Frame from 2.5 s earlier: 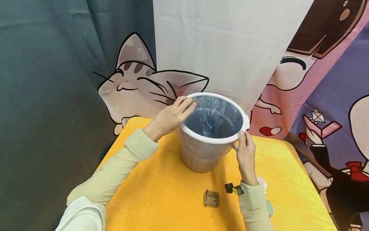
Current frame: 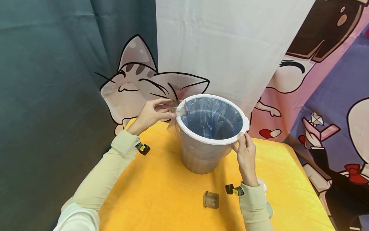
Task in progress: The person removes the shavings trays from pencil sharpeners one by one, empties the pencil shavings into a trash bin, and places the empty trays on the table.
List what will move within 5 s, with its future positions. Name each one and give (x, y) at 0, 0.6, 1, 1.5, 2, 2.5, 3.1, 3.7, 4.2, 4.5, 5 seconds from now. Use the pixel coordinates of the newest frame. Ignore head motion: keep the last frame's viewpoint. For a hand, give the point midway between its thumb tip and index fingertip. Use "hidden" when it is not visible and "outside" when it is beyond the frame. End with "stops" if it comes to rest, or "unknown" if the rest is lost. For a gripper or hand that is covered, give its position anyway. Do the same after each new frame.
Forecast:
clear plastic shavings tray: (179, 108) (167, 107) (162, 112) (158, 122) (158, 138) (163, 151) (168, 161) (176, 174) (182, 183) (184, 188) (185, 189)
left hand: (172, 108) (161, 107) (155, 112) (151, 123) (151, 139) (157, 152) (162, 163) (171, 175) (176, 183) (178, 187) (179, 189)

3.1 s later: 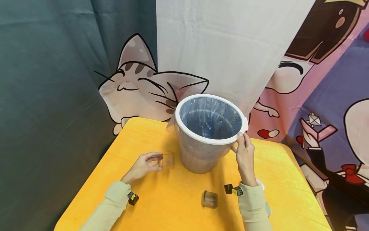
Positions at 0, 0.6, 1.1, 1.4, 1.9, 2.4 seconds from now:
clear plastic shavings tray: (167, 160) (175, 174) (181, 183) (183, 187) (184, 189) (185, 192)
left hand: (161, 162) (170, 174) (175, 182) (177, 187) (178, 189) (180, 192)

